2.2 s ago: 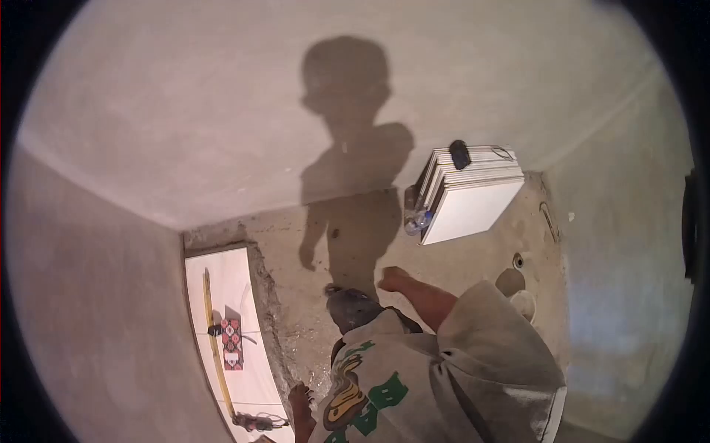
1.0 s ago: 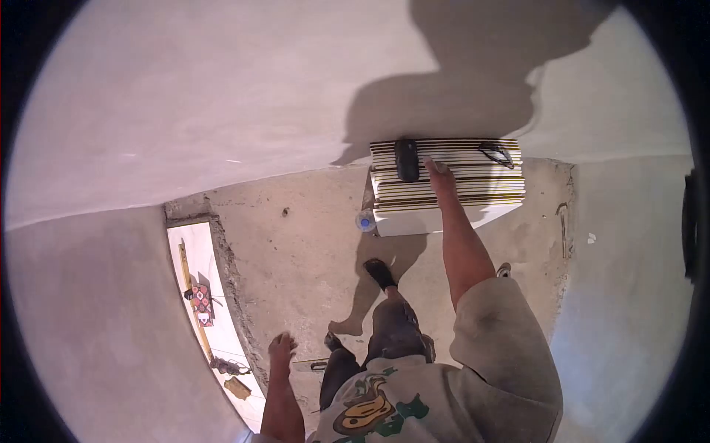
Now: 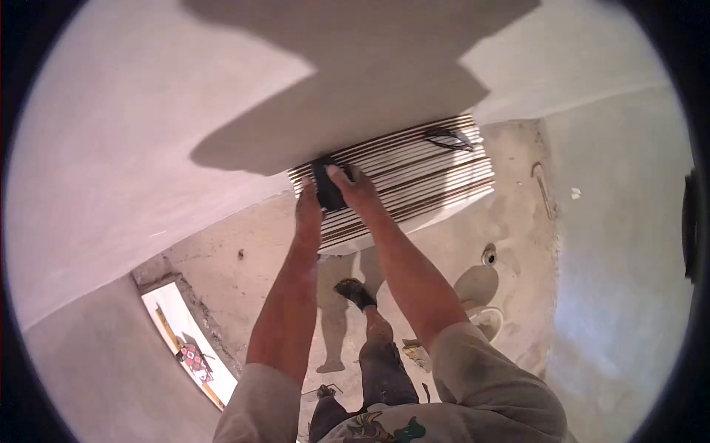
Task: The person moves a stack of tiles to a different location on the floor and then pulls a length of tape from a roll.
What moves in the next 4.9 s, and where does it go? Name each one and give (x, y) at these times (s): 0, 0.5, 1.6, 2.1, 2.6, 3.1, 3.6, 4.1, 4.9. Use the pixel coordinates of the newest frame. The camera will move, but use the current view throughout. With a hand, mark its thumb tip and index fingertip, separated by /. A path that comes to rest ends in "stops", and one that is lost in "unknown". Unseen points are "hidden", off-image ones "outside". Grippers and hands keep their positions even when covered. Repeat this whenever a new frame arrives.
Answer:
small black case: (330, 184) (318, 207) (182, 419) (190, 433) (188, 442) (204, 442) (192, 415) (203, 391) (206, 384)
left hand: (304, 181)/(318, 185) (296, 207)/(317, 214) (177, 430)/(187, 418) outside/(197, 434) outside outside (191, 425)/(194, 418) (201, 400)/(204, 392) (207, 395)/(211, 388)
right hand: (332, 170)/(340, 174) (313, 202)/(325, 198) (176, 429)/(175, 411) outside/(183, 430) outside/(184, 439) outside/(200, 439) (187, 421)/(190, 411) (199, 397)/(199, 389) (203, 390)/(202, 383)

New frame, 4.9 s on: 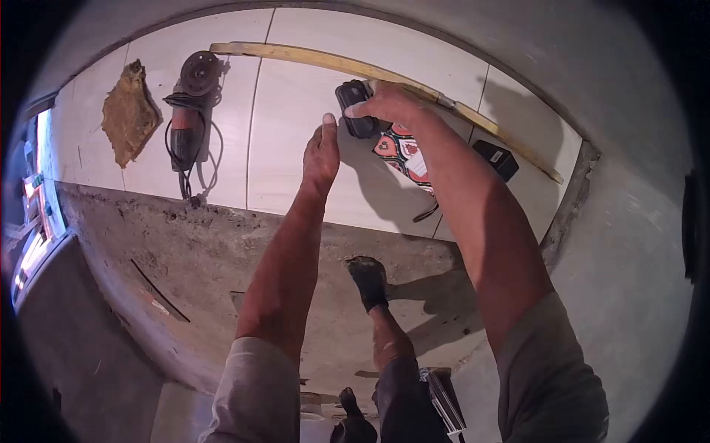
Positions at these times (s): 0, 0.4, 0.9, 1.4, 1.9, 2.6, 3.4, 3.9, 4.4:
left hand: (327, 118)/(334, 127) (253, 247)/(264, 237) outside/(263, 423) outside/(320, 436) outside outside (438, 424)/(440, 418) (434, 415)/(436, 409) (429, 413)/(431, 408)
right hand: (353, 115)/(369, 98) (396, 158)/(421, 130) (422, 433)/(435, 417) outside outside outside (429, 441)/(430, 440) stops

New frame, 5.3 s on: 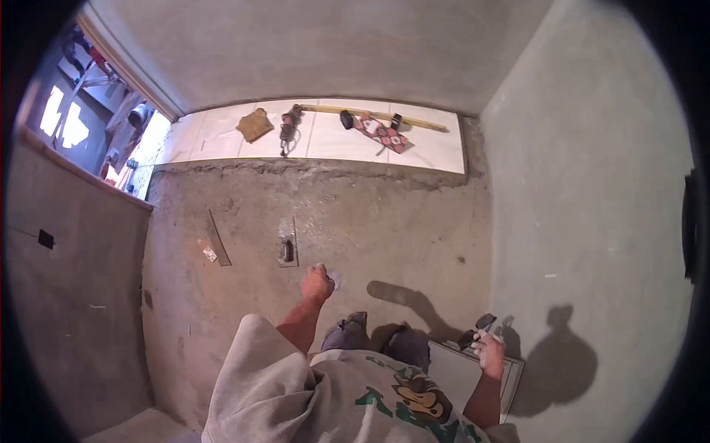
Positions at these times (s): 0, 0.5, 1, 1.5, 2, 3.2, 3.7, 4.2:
clear plastic water bottle: (331, 282) (293, 233) (304, 185) (304, 153) (309, 118) (321, 106) stops
black-framed safety glasses: (484, 326) (418, 204) (355, 132) (348, 130) hidden (349, 135) stops
left hand: (327, 280)/(323, 273) (286, 223)/(278, 218) (300, 168)/(293, 166) (301, 138)/(295, 138) (311, 104)/(305, 104) (249, 164)/(243, 167) (228, 249)/(225, 254) (321, 221)/(316, 224)
right hand: (486, 333)/(483, 335) (421, 207)/(419, 211) (355, 141)/(356, 142) (350, 136)/(351, 138) (354, 151)/(355, 150) (377, 194)/(383, 197) (364, 324)/(373, 328) (355, 404)/(357, 406)

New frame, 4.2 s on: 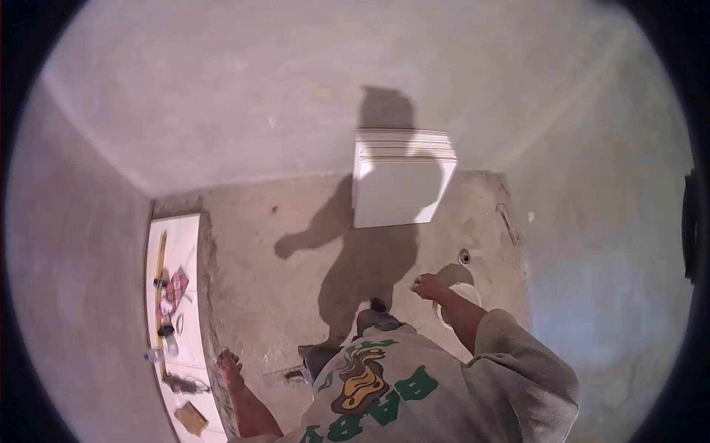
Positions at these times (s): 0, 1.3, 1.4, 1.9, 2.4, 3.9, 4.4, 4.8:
left hand: (229, 350)/(234, 355) (406, 174)/(399, 178) (420, 165)/(413, 169) (472, 178)/(465, 180) (423, 157)/(418, 159) (368, 137)/(359, 145) stops
right hand: (410, 289)/(415, 286) (492, 273)/(489, 279) (486, 277)/(484, 282) (459, 302)/(453, 306) (497, 277)/(495, 281) (448, 143)/(451, 150) stops

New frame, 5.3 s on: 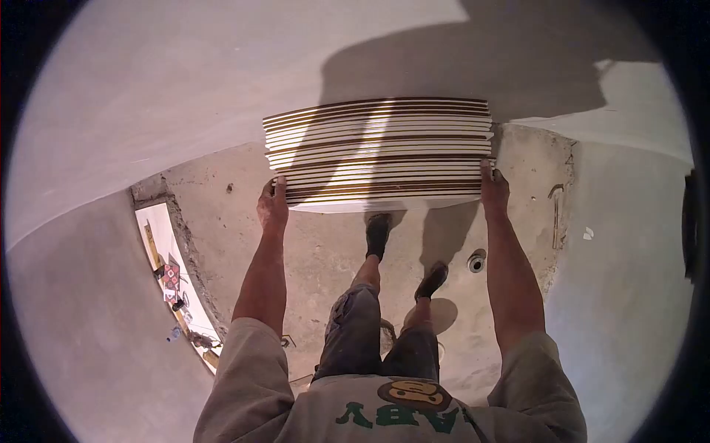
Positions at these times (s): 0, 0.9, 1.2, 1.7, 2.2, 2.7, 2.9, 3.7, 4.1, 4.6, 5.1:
stack of white ceramic tiles: (384, 189) (384, 189) (384, 195) (386, 220) (389, 235) (387, 244) (386, 243) (386, 249) (391, 244) (390, 270) (402, 321)
left hand: (281, 178)/(278, 180) (280, 181)/(278, 181) (280, 189)/(278, 189) (282, 213)/(280, 213) (290, 239)/(288, 244) (298, 255)/(300, 263) (306, 248)/(305, 260) (320, 240)/(323, 253) (317, 240)/(323, 250) (321, 256)/(324, 269) (372, 281)/(356, 282)
right hand: (483, 162)/(488, 172) (482, 166)/(488, 172) (484, 174)/(488, 181) (488, 201)/(486, 204) (486, 231)/(485, 227) (479, 248)/(470, 245) (468, 234)/(463, 242) (460, 235)/(466, 242) (462, 233)/(466, 240) (466, 270)/(461, 274) (466, 384)/(454, 381)

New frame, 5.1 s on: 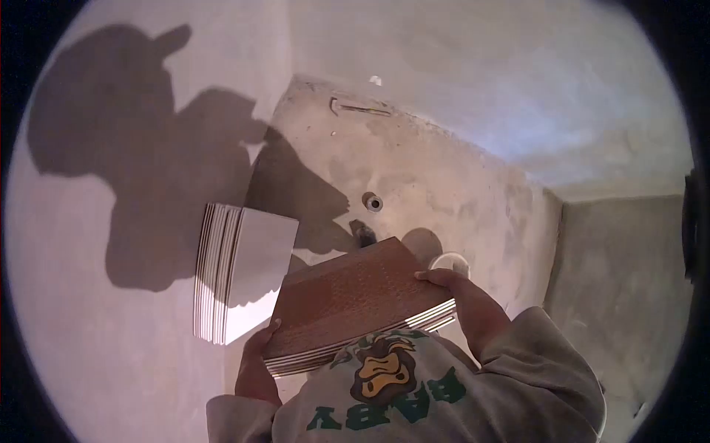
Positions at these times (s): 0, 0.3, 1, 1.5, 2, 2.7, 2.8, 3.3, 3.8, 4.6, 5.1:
stack of white ceramic tiles: (355, 303) (394, 281) (467, 211) (494, 181) (507, 168) (497, 164) (499, 160) (493, 163) (495, 159) (517, 149) (516, 132)
left hand: (278, 324)/(285, 331) (321, 269)/(317, 276) (427, 163)/(415, 176) (450, 139)/(438, 148) (472, 141)/(465, 153) (472, 134)/(466, 144) (470, 133)/(466, 144) (457, 137)/(449, 146) (456, 134)/(447, 142) (505, 140)/(493, 123) (502, 121)/(495, 108)
right hand: (414, 275)/(416, 282) (452, 280)/(445, 288) (504, 245)/(496, 248) (532, 210)/(524, 216) (538, 184)/(532, 191) (525, 182)/(521, 189) (527, 175)/(523, 182) (524, 172)/(521, 181) (527, 167)/(525, 176) (534, 164)/(540, 156) (529, 148)/(536, 136)

